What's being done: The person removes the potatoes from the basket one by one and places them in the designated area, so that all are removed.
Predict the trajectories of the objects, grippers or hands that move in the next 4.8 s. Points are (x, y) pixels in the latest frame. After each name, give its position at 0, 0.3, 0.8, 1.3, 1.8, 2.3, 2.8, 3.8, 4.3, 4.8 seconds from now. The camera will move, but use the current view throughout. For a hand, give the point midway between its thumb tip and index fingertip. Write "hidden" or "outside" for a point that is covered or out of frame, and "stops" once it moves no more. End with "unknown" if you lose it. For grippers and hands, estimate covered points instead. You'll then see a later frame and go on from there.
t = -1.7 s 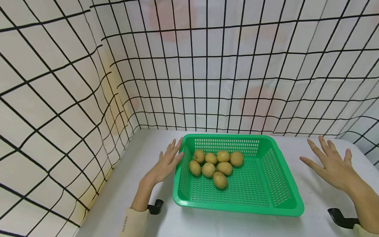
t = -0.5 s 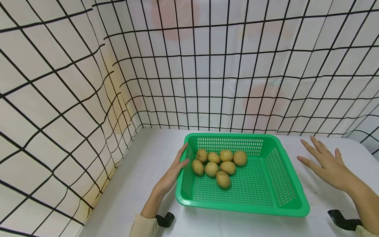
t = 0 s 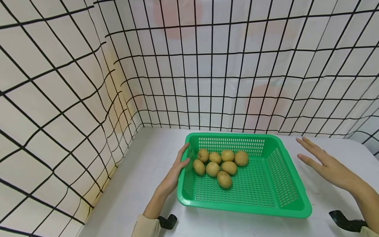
right hand: (300, 146) (302, 138) (290, 128) (270, 124) (251, 131) (236, 141) (229, 153) (228, 171) (227, 177) (225, 178)

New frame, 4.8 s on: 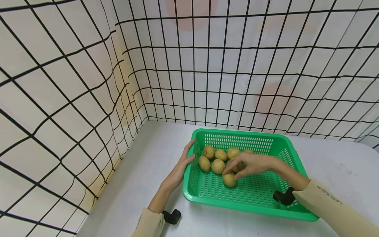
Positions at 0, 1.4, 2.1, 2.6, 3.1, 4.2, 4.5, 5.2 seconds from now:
round yellow-brown potato: (229, 178) (228, 178) (228, 178) (228, 175) (228, 171) (231, 157) (233, 154) (248, 145)
right hand: (231, 176) (228, 179) (229, 176) (229, 174) (229, 170) (234, 156) (237, 152) (253, 144)

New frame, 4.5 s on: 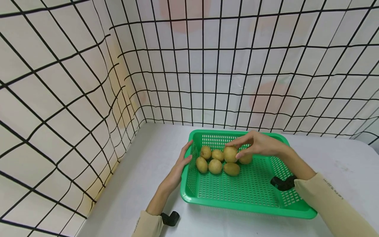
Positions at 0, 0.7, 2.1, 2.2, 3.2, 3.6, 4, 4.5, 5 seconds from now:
round yellow-brown potato: (230, 154) (245, 145) (292, 141) (294, 141) (315, 159) (318, 164) (316, 169) stops
right hand: (234, 152) (249, 144) (294, 138) (296, 138) (315, 154) (316, 160) (316, 164) stops

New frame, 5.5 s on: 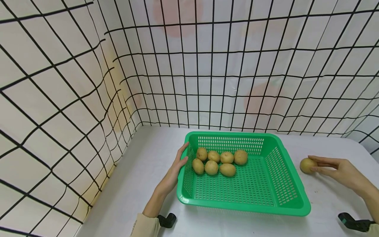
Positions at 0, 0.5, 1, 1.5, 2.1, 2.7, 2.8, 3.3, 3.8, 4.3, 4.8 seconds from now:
right hand: (311, 160) (312, 151) (295, 137) (272, 132) (249, 136) (237, 145) (236, 146) (231, 155) (231, 161) (231, 164) (232, 167)

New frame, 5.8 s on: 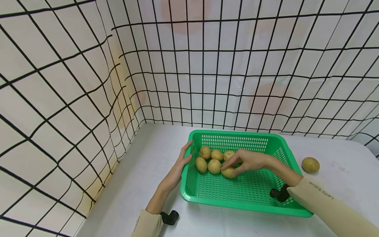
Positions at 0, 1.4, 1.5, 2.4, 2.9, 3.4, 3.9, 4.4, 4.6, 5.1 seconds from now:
oval yellow potato: (229, 171) (230, 167) (230, 166) (253, 142) (271, 143) (300, 144) (323, 155) (336, 167) (336, 170) (332, 173)
right hand: (229, 172) (231, 167) (232, 165) (256, 140) (277, 141) (306, 141) (326, 151) (337, 161) (335, 165) (335, 167)

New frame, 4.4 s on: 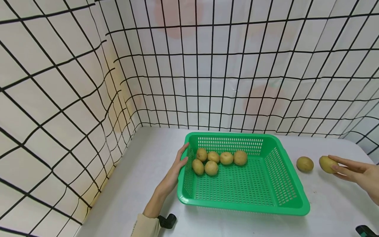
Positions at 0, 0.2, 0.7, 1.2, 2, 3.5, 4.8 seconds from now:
oval yellow potato: (329, 165) (329, 168) (325, 171) (323, 173) (325, 173) (333, 173) (333, 173)
right hand: (329, 159) (328, 163) (328, 165) (324, 166) (329, 165) (295, 137) (238, 139)

